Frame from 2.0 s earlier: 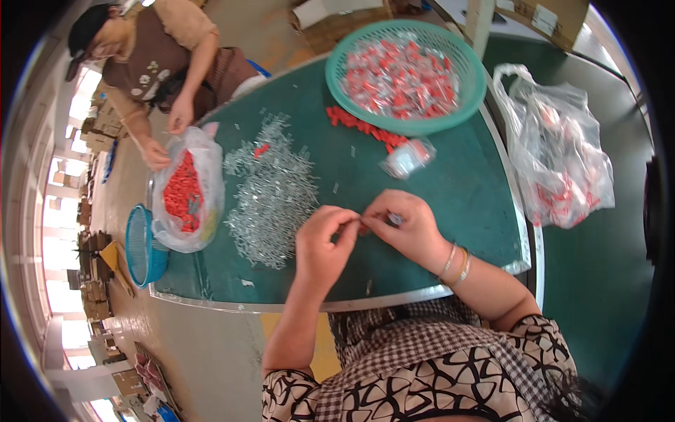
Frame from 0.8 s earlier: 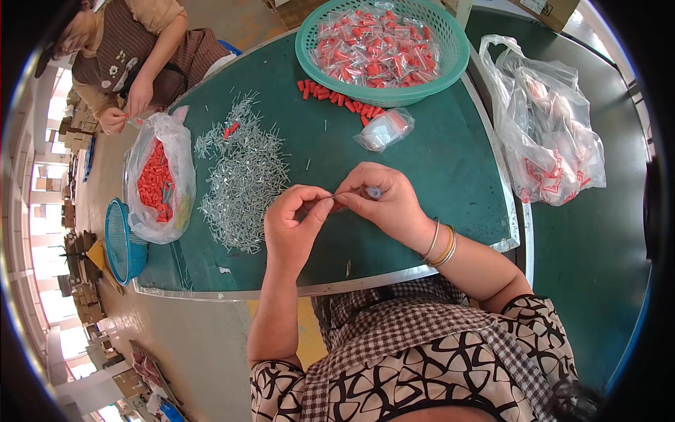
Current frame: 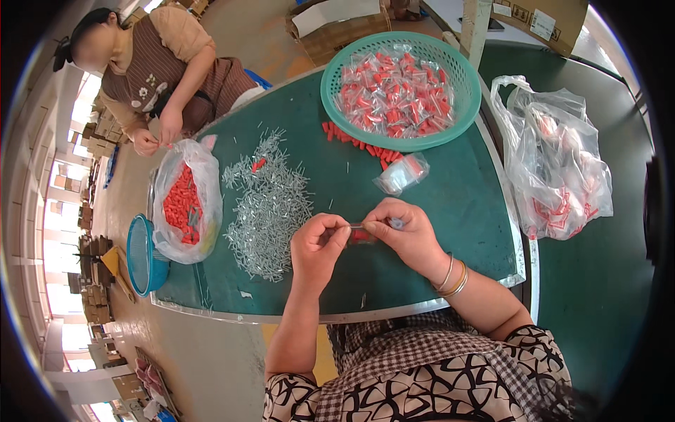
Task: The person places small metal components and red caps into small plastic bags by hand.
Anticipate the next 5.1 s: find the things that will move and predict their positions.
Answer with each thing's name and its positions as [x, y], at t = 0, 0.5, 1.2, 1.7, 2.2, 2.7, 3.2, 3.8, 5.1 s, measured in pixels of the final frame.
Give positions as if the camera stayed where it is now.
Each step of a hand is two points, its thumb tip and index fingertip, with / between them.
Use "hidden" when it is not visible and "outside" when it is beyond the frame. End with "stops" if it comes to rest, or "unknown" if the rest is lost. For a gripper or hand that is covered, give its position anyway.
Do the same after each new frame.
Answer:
small clear bag with red caps: [359, 233] [353, 151] hidden hidden hidden hidden hidden hidden hidden
small clear zip bag: hidden hidden [372, 215] [344, 219] [351, 221] [353, 226] [355, 241] [349, 236] [351, 237]
bunch of empty small clear bags: [395, 224] [396, 206] [387, 219] [384, 221] [383, 225] [387, 224] [384, 230] [378, 228] [384, 228]
left hand: [347, 228]/[346, 228] [330, 151]/[337, 154] [360, 215]/[359, 205] [341, 229]/[344, 226] [357, 232]/[353, 230] [346, 230]/[346, 220] [348, 234]/[349, 233] [342, 232]/[343, 229] [342, 231]/[343, 229]
right hand: [369, 226]/[367, 226] [382, 194]/[368, 195] [377, 214]/[358, 182] [376, 214]/[360, 190] [358, 230]/[358, 224] [360, 228]/[358, 222] [359, 229]/[368, 231] [354, 234]/[355, 238] [359, 229]/[355, 235]

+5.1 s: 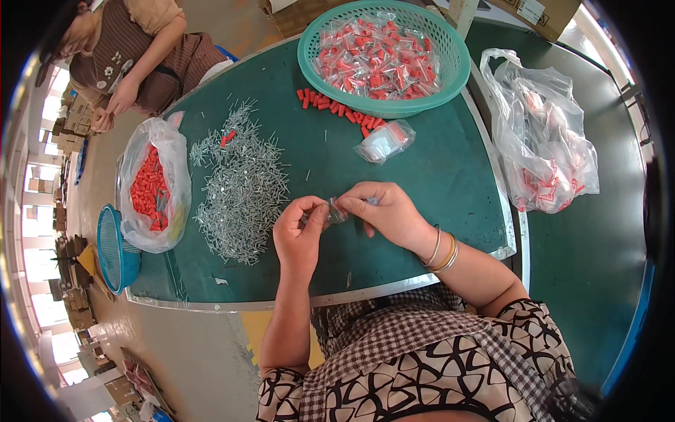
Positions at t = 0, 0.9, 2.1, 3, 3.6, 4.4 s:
small clear zip bag: [334, 212] [330, 200] [336, 188] [329, 190] [346, 191] [334, 200]
bunch of empty small clear bags: [371, 202] [367, 212] [364, 212] [363, 214] [363, 216] hidden
left hand: [324, 206]/[325, 204] [331, 207]/[329, 207] [330, 202]/[333, 199] [327, 201]/[325, 199] [335, 203]/[339, 200] [330, 210]/[325, 208]
right hand: [344, 203]/[339, 209] [350, 211]/[355, 208] [349, 213]/[357, 210] [345, 213]/[356, 212] stops

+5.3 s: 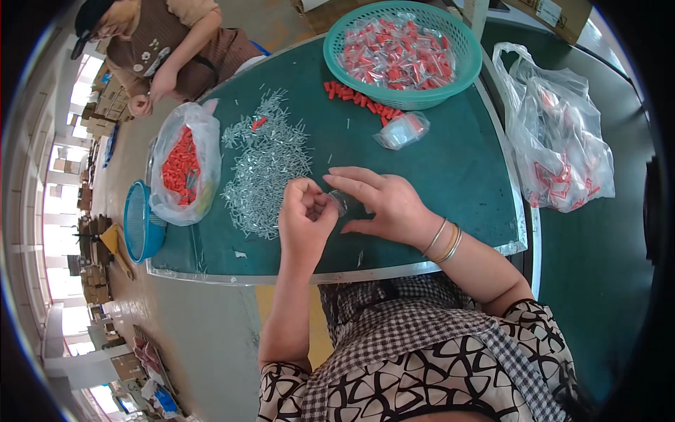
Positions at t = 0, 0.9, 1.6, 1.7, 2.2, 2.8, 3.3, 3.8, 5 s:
small clear zip bag: [336, 203] [353, 211] [356, 216] [359, 212] [366, 197] [356, 207] [358, 201] [356, 204] [354, 212]
left hand: [333, 202]/[318, 192] [340, 223]/[347, 209] [351, 228]/[353, 216] [349, 225]/[353, 213] [352, 203]/[353, 191] [345, 214]/[349, 207] [339, 208]/[341, 192] [323, 169]/[319, 164] [309, 155]/[311, 151]
right hand: [353, 226]/[339, 184] [349, 231]/[344, 199] [349, 237]/[345, 209] [351, 233]/[347, 206] [355, 214]/[351, 184] [352, 231]/[346, 197] [352, 222]/[350, 194] [355, 226]/[351, 196] [351, 236]/[343, 204]

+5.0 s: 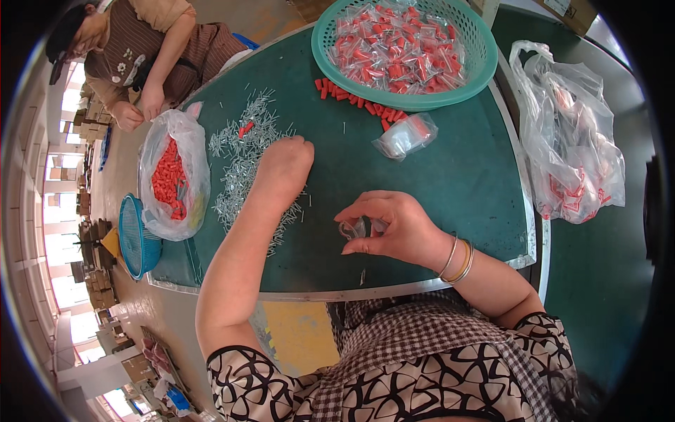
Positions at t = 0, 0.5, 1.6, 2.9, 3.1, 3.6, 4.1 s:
small clear zip bag: [352, 229] [353, 231] [352, 210] [352, 219] [354, 212] [356, 212] [361, 200]
bunch of empty small clear bags: [378, 226] [378, 227] [381, 206] [384, 209] [387, 205] [388, 208] [393, 198]
red plastic cap: hidden hidden hidden hidden hidden [326, 88] [321, 140]
small metal pin: [344, 128] [343, 125] [346, 209] hidden hidden hidden hidden
left hand: [300, 159]/[302, 154] [337, 130]/[333, 127] [336, 217]/[337, 207] [340, 231]/[338, 222] [307, 188]/[306, 176] [325, 92]/[320, 83] [315, 140]/[315, 139]
right hand: [350, 255]/[339, 220] [350, 258]/[342, 225] [349, 233]/[345, 198] [349, 248]/[342, 212] [351, 239]/[346, 204] [352, 238]/[348, 203] [354, 227]/[352, 191]

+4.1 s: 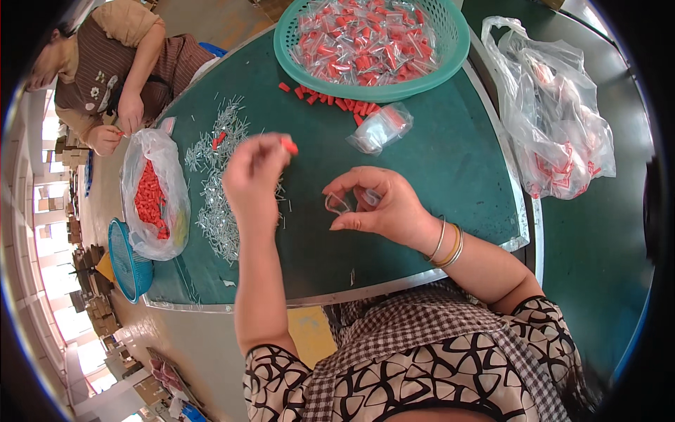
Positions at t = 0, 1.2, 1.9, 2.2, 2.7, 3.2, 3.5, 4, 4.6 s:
small clear zip bag: [337, 204] [339, 208] [340, 202] [337, 208] [328, 214] [321, 219] [337, 234] [336, 216] [328, 217]
bunch of empty small clear bags: [370, 197] [370, 202] [368, 196] [365, 201] [363, 205] [358, 211] [369, 215] [372, 210] [364, 200]
red plastic cap: [289, 146] [344, 213] hidden hidden hidden hidden hidden hidden hidden
red plastic cap: [284, 87] [284, 87] [320, 198] [335, 212] hidden hidden hidden hidden hidden
left hand: [283, 147]/[283, 146] [275, 118]/[278, 109] [314, 206]/[312, 195] [323, 222]/[325, 210] [331, 229]/[330, 219] [325, 240]/[327, 234] [327, 241]/[333, 231] [324, 216]/[320, 207] [315, 216]/[313, 212]
right hand: [333, 232]/[327, 196] [337, 237]/[327, 202] [331, 227]/[326, 193] [331, 230]/[325, 199] [332, 227]/[319, 202] [328, 225]/[324, 224] [339, 230]/[335, 225] [339, 212]/[338, 205] [335, 208]/[337, 207]

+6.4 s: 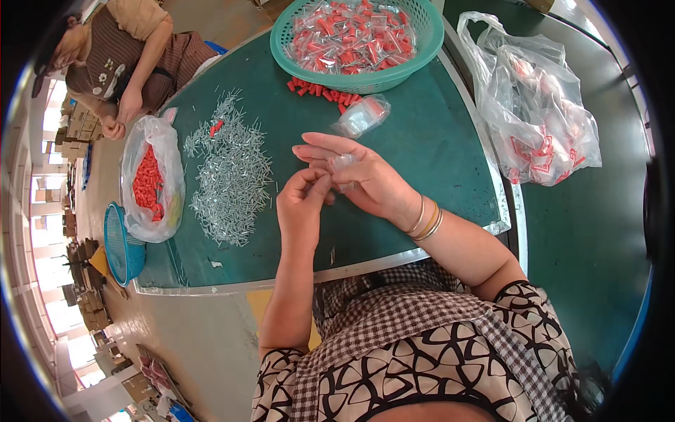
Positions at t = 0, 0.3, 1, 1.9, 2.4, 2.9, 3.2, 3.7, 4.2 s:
small clear zip bag: [334, 174] [331, 172] [308, 173] [311, 185] [317, 195] [325, 177] stops
bunch of empty small clear bags: [344, 170] [344, 172] [352, 162] [346, 176] [340, 183] [354, 173] [362, 167] [360, 167] [358, 172]
left hand: [327, 177]/[326, 168] [326, 179]/[328, 175] [303, 180]/[302, 179] [309, 184]/[302, 172] [313, 188]/[314, 183] [319, 174]/[323, 174] [318, 175]/[320, 174] [322, 177]/[323, 176] [320, 178]/[316, 174]
right hand: [338, 170]/[311, 136] [338, 176]/[306, 143] [344, 151]/[329, 128] [321, 182]/[317, 177] [319, 185]/[325, 192] [335, 166]/[332, 174] [340, 174]/[335, 177] [339, 175]/[336, 175] [334, 176]/[330, 173]

